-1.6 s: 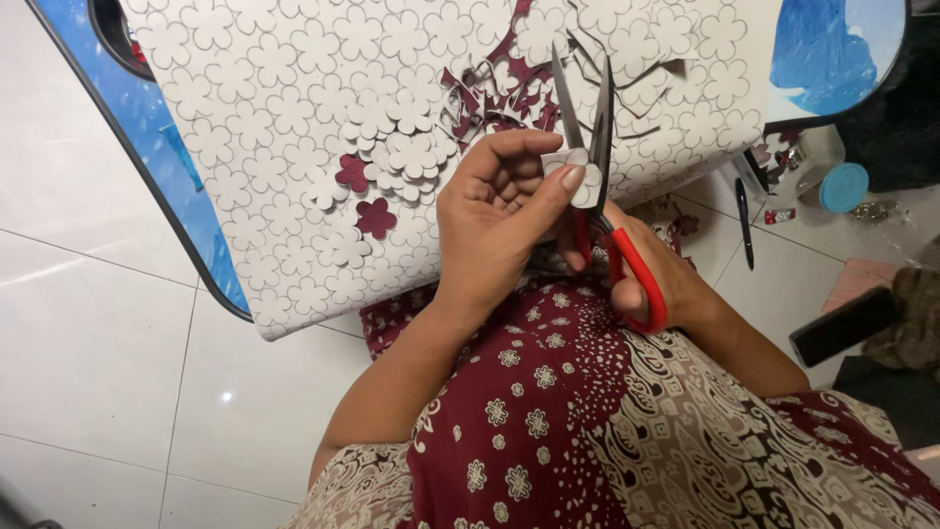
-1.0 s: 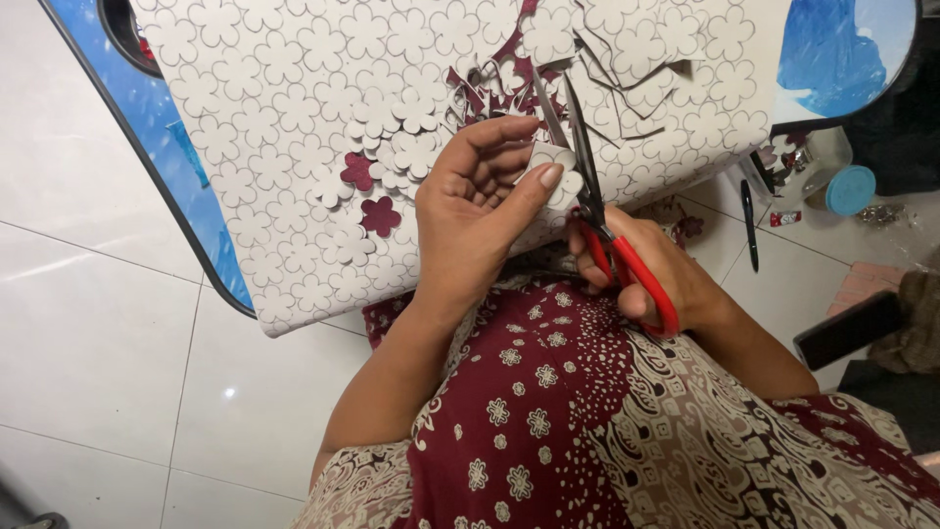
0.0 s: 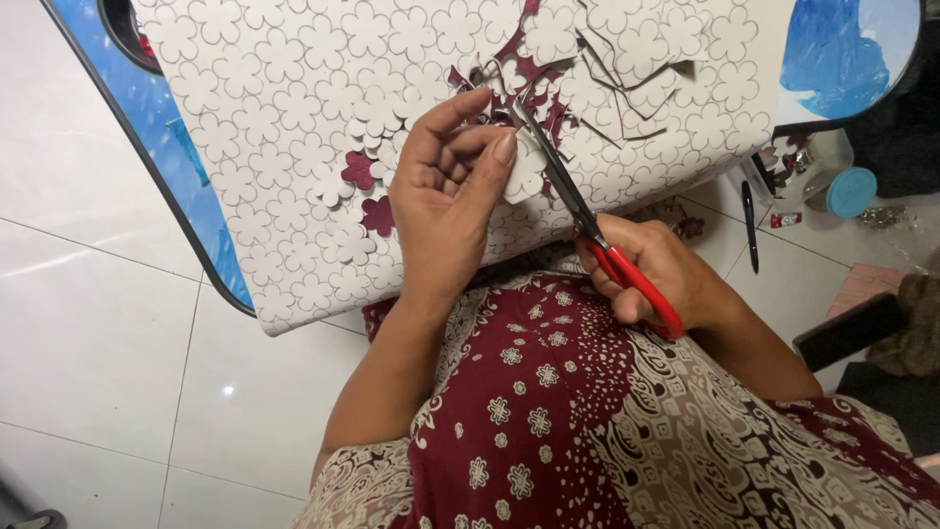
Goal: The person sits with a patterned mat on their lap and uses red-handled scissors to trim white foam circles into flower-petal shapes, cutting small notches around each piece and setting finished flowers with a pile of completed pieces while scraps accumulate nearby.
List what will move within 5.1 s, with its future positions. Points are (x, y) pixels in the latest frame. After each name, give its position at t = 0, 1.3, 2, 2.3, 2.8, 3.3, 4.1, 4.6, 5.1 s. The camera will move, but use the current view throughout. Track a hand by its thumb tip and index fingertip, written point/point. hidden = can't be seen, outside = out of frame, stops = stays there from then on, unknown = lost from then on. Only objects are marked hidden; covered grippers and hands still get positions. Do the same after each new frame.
red-handled scissors: (586, 219) (575, 226) (565, 228) (563, 232) (565, 237) (561, 236) (559, 243) stops
white foam flower piece: (523, 165) (527, 176) (499, 172) (494, 167) (492, 166) (528, 184) (539, 191) (537, 214) (522, 209)
left hand: (501, 148)/(475, 100) (535, 189)/(505, 117) (499, 170)/(461, 102) (492, 166)/(449, 99) (486, 162)/(447, 99) (524, 198)/(497, 142) (539, 205)/(523, 192) (534, 220)/(524, 181) (517, 210)/(503, 167)
right hand: (611, 302)/(589, 269) (606, 317)/(559, 249) (596, 326)/(583, 273) (591, 326)/(582, 278) (597, 328)/(591, 282) (609, 331)/(540, 263) (589, 332)/(541, 262) (596, 333)/(524, 239) (595, 331)/(544, 270)

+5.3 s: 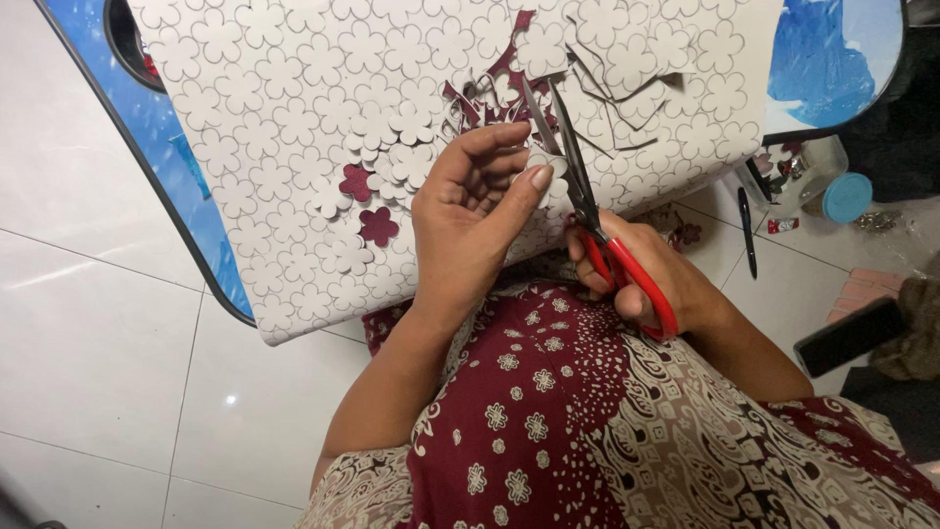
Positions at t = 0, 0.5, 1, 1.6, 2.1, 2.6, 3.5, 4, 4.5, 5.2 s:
white foam flower piece: (546, 173) (523, 166) (543, 172) (536, 170) (531, 159) (538, 165) (522, 159) (517, 163) (562, 169) (572, 169)
left hand: (541, 177)/(522, 133) (522, 158)/(490, 107) (553, 182)/(523, 122) (548, 181)/(516, 117) (540, 171)/(503, 111) (544, 183)/(515, 118) (524, 171)/(489, 109) (512, 165)/(476, 105) (555, 179)/(549, 156) (574, 180)/(559, 191)
right hand: (636, 303)/(576, 259) (624, 302)/(578, 265) (627, 306)/(560, 233) (628, 312)/(575, 248) (614, 310)/(569, 252) (621, 304)/(565, 242) (612, 316)/(589, 267) (607, 320)/(595, 274) (640, 306)/(551, 230) (627, 296)/(553, 220)

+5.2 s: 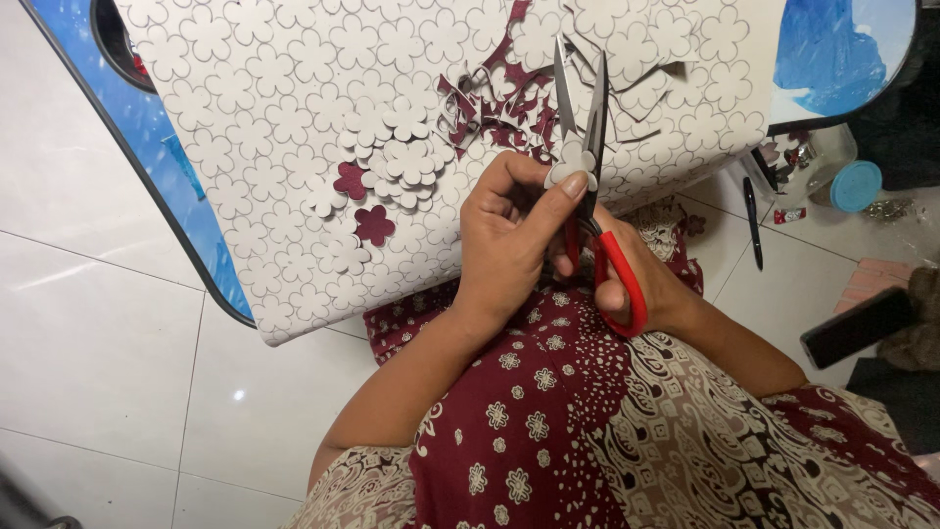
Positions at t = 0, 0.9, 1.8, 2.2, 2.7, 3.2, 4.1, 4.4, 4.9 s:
white foam flower piece: (571, 169) (565, 170) (558, 172) (556, 170) (528, 162) (511, 157) (533, 157) stops
left hand: (573, 180)/(558, 191) (569, 180)/(562, 146) (565, 181)/(562, 150) (560, 180)/(555, 143) (523, 170)/(512, 134) (503, 156)/(493, 124) (528, 165)/(503, 105) (526, 164)/(508, 128) (523, 164)/(509, 131)
right hand: (624, 296)/(553, 218) (633, 300)/(555, 211) (629, 302)/(556, 209) (630, 298)/(561, 228) (622, 306)/(573, 257) (615, 303)/(581, 267) (610, 308)/(557, 237) (604, 308)/(562, 240) (601, 310)/(575, 251)

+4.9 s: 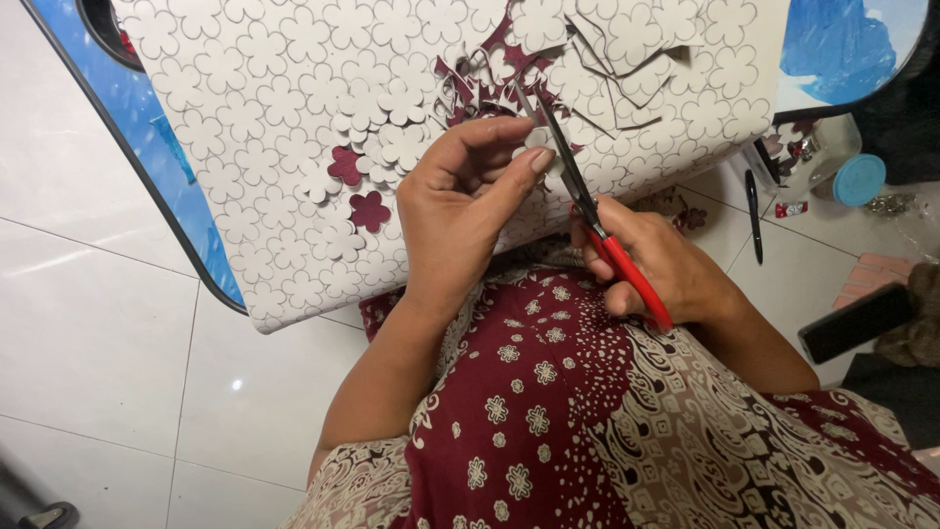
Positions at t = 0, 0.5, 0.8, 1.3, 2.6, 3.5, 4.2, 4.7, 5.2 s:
red-handled scissors: (587, 212) (583, 215) (585, 213) (604, 213) (598, 215) (609, 217) (603, 217) (597, 220) (601, 212)
white foam flower piece: (540, 153) (528, 154) (535, 150) (581, 156) (573, 155) (588, 173) (558, 163) (542, 153) (554, 140)
left hand: (537, 158)/(523, 124) (520, 152)/(496, 107) (526, 150)/(505, 111) (579, 174)/(569, 153) (567, 163)/(555, 145) (582, 178)/(572, 149) (542, 159)/(528, 129) (527, 147)/(506, 109) (560, 155)/(501, 86)
right hand: (616, 307)/(586, 247) (621, 313)/(601, 261) (619, 305)/(597, 257) (653, 296)/(569, 214) (633, 296)/(574, 233) (653, 301)/(573, 203) (654, 304)/(593, 258) (639, 304)/(599, 264) (619, 298)/(589, 244)

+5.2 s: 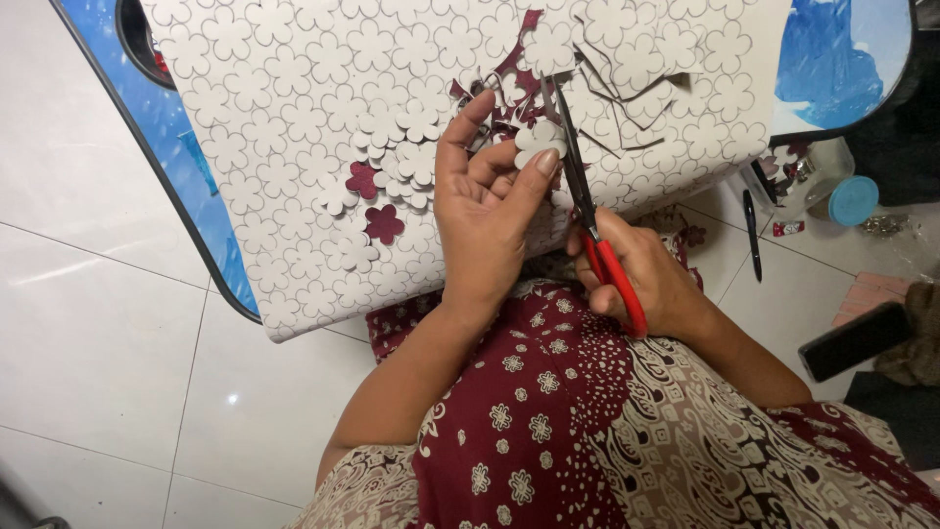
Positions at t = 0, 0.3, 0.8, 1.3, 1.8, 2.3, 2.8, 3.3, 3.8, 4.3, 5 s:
white foam flower piece: (540, 147) (550, 164) (553, 168) (546, 163) (548, 167) (537, 166) (534, 166) (566, 176) (582, 175) (577, 188) (587, 187)
left hand: (546, 161)/(490, 96) (559, 175)/(518, 109) (562, 184)/(523, 111) (551, 177)/(507, 108) (554, 182)/(511, 104) (535, 174)/(487, 96) (531, 168)/(489, 96) (551, 168)/(547, 154) (563, 184)/(555, 172) (570, 192)/(561, 158) (578, 195)/(569, 163)
right hand: (604, 300)/(578, 251) (627, 299)/(561, 233) (625, 306)/(572, 229) (621, 311)/(582, 253) (628, 312)/(571, 245) (625, 319)/(596, 267) (616, 314)/(593, 270) (637, 304)/(565, 247) (638, 300)/(576, 245) (638, 309)/(562, 203) (649, 304)/(569, 231)

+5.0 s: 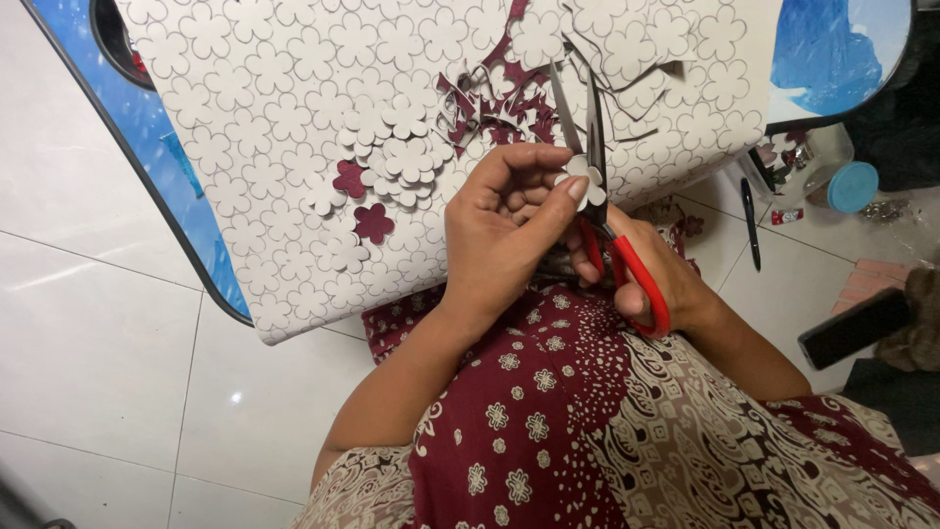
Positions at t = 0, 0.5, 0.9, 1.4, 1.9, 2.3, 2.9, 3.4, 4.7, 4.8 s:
red-handled scissors: (596, 215) (593, 213) (591, 214) (593, 215) (589, 211) (584, 212) (582, 217) (608, 180) (588, 183) (589, 178)
white foam flower piece: (582, 182) (561, 178) (566, 179) (568, 177) (551, 175) (533, 171) (520, 166) (499, 126) (372, 158) (372, 158)
left hand: (572, 191)/(563, 159) (550, 175)/(542, 146) (554, 180)/(544, 153) (556, 176)/(547, 144) (542, 168)/(528, 134) (524, 163)/(511, 126) (509, 156)/(490, 122) (471, 134)/(449, 90) (387, 224)/(371, 203) (429, 219)/(420, 191)
right hand: (645, 301)/(565, 227) (638, 301)/(582, 250) (630, 298)/(559, 216) (629, 296)/(570, 232) (625, 296)/(589, 252) (623, 300)/(601, 260) (619, 303)/(610, 271) (638, 247)/(602, 232) (588, 252)/(589, 226) (583, 251)/(591, 227)

